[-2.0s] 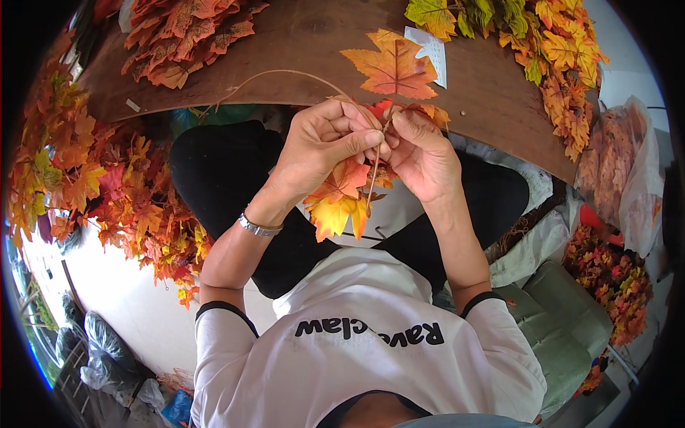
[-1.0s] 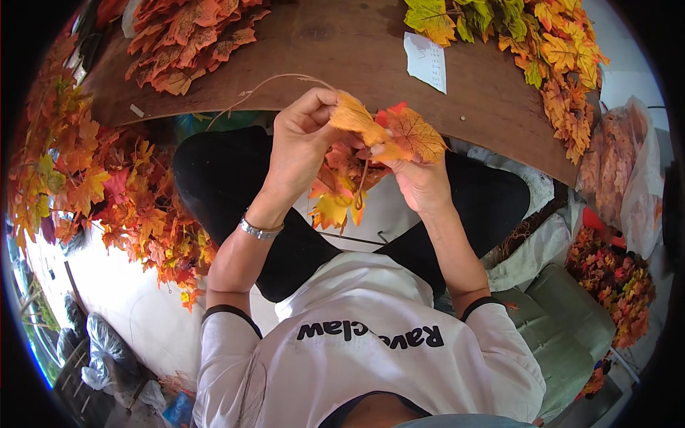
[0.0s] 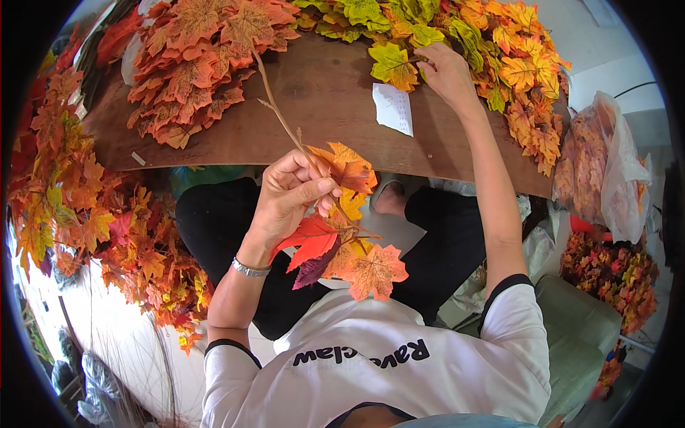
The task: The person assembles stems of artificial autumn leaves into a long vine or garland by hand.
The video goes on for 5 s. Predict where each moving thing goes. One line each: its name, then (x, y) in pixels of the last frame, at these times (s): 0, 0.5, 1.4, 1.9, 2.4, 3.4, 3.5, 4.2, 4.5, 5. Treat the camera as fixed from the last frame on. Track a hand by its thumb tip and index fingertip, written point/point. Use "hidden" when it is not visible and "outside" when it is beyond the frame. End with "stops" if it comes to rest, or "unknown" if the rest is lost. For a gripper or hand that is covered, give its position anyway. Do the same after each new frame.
brown vine garland with autumn leaves: (340, 219) (337, 228) (330, 230) (325, 231) (326, 231) (325, 229) (325, 229) (326, 230) (325, 228) (321, 224)
orange maple leaf sprig: (346, 168) (355, 178) hidden hidden hidden hidden hidden hidden hidden hidden
yellow-green maple leaf sprig: (394, 65) (398, 51) (335, 124) (338, 122) (343, 124) (356, 127) (350, 126) (360, 131) (368, 148) (348, 153)
left hand: (326, 181)/(322, 177) (337, 186)/(330, 177) (334, 179)/(330, 177) (333, 180)/(330, 176) (334, 181)/(331, 176) (333, 178)/(328, 173) (334, 179)/(329, 174) (333, 179)/(329, 170) (337, 177)/(337, 171) (312, 158)/(308, 136)
right hand: (424, 59)/(420, 50) (434, 46)/(432, 43) (351, 157)/(341, 157) (353, 158)/(340, 162) (354, 160)/(341, 164) (350, 169)/(342, 162) (351, 169)/(341, 161) (351, 182)/(347, 165) (360, 175)/(337, 154) (348, 191)/(337, 167)

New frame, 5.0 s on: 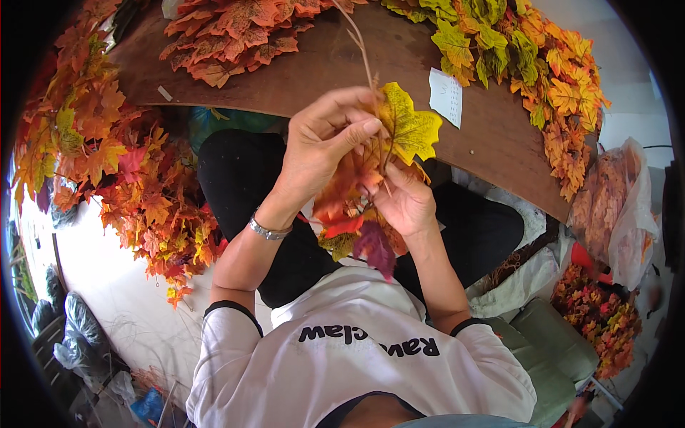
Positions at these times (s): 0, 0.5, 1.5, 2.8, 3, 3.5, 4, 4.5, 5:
brown vine garland with autumn leaves: (362, 193) (363, 191) (314, 172) (349, 191) (351, 192) (344, 191) (329, 159) (296, 154) (306, 145)
yellow-green maple leaf sprig: (407, 126) (399, 152) (352, 145) (381, 169) (383, 171) (377, 171) (360, 160) hidden hidden
coral maple leaf sprig with dark veins: hidden hidden outside (357, 73) (363, 76) (374, 84) (348, 76) (295, 80) (331, 120)
left hand: (371, 122)/(370, 99) (359, 122)/(365, 106) (319, 119)/(316, 113) (359, 128)/(358, 123) (361, 129)/(360, 124) (353, 126)/(351, 114) (321, 103)/(323, 91) (281, 123)/(274, 110) (306, 148)/(309, 128)
right hand: (395, 166)/(387, 139) (384, 184)/(364, 156) outside (387, 103)/(369, 103) (383, 110)/(368, 108) (371, 119)/(365, 114) (352, 123)/(344, 101) (353, 42)/(339, 43) outside

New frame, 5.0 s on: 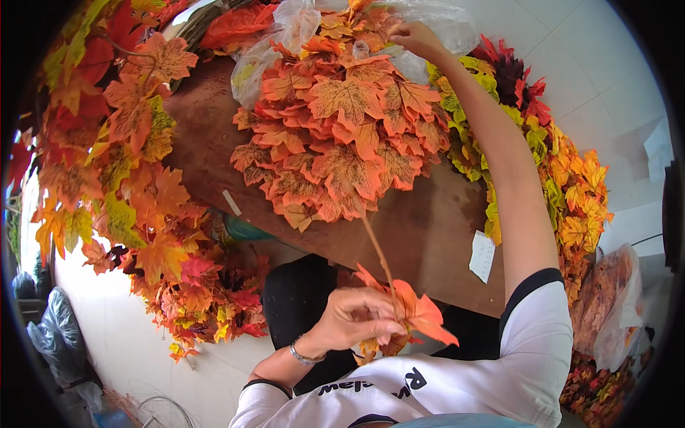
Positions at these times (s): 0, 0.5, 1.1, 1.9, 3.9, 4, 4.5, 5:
brown vine garland with autumn leaves: (394, 326) (402, 314) (405, 326) (411, 348) (413, 345) (412, 346) (413, 346) (410, 351)
yellow-green maple leaf sprig: hidden hidden hidden hidden (385, 360) (385, 361) (384, 361) (407, 391)
coral maple leaf sprig with dark veins: (415, 310) (423, 308) (431, 305) (432, 346) hidden hidden hidden (387, 361)
yellow-orange maple leaf sprig: hidden (376, 28) (415, 4) hidden (450, 277) (447, 275) (446, 296) (431, 332)
left hand: (394, 328)/(397, 313) (401, 327)/(411, 310) (411, 316)/(415, 304) (413, 342)/(407, 334) unknown
right hand: (387, 40)/(392, 36) (380, 33)/(389, 37) (422, 10)/(422, 14) (462, 246)/(464, 240) (454, 304)/(443, 299) (453, 305)/(442, 297) (448, 316)/(438, 296) (438, 321)/(414, 315)

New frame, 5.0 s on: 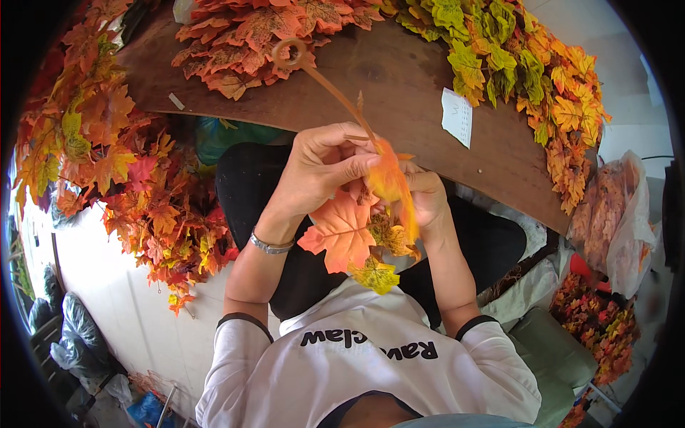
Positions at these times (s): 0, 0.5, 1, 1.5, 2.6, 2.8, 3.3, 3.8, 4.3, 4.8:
brown vine garland with autumn leaves: (369, 214) (365, 193) (355, 223) (363, 231) (376, 205) (381, 207) (381, 213) (379, 213) (377, 212) (379, 217)
coral maple leaf sprig with dark veins: (340, 230) (348, 245) (355, 258) (374, 276) (371, 208) (376, 216) (377, 230) (376, 232) (375, 229) (376, 236)
yellow-orange maple leaf sprig: (392, 184) (384, 148) (395, 180) (407, 218) (407, 173) (414, 182) (413, 191) stops
coral maple leaf sprig: hidden hidden hidden outside (397, 114) (424, 96) (409, 80) (419, 82) (413, 77) (425, 92)
left hand: (372, 157)/(375, 146) (386, 189)/(393, 186) (387, 203)/(389, 193) (385, 191)/(374, 189) (375, 135)/(375, 127) (384, 147)/(382, 137) (385, 152)/(379, 146) (386, 152)/(374, 144) stops
right hand: (401, 172)/(369, 169) (393, 17)/(383, 22) outside outside (403, 153)/(395, 150) (423, 137)/(414, 135) (413, 127)/(393, 125) (407, 130)/(391, 129) (410, 128)/(392, 126) (405, 135)/(393, 138)

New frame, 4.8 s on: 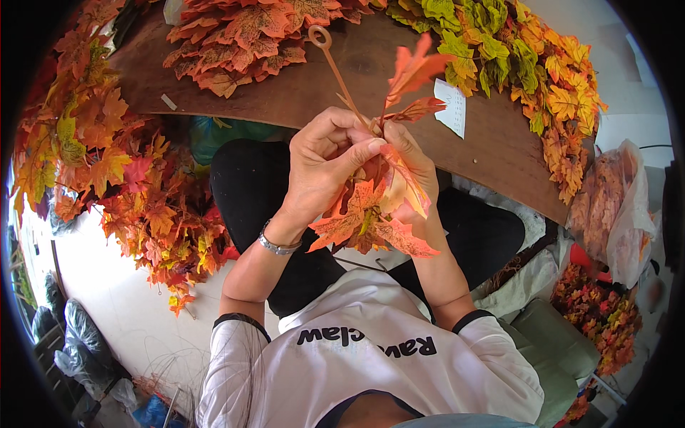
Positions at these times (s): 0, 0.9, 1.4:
brown vine garland with autumn leaves: (372, 205) (361, 212) (330, 186)
coral maple leaf sprig with dark veins: (370, 225) (373, 225) (329, 205)
yellow-orange maple leaf sprig: (405, 182) (389, 179) (310, 133)
coral maple leaf sprig: (415, 79) (369, 66) outside
left hand: (377, 144)/(364, 133) (361, 126)/(357, 116) (226, 26)/(226, 20)
right hand: (396, 123)/(385, 126) (374, 126)/(355, 136) (311, 81)/(263, 90)

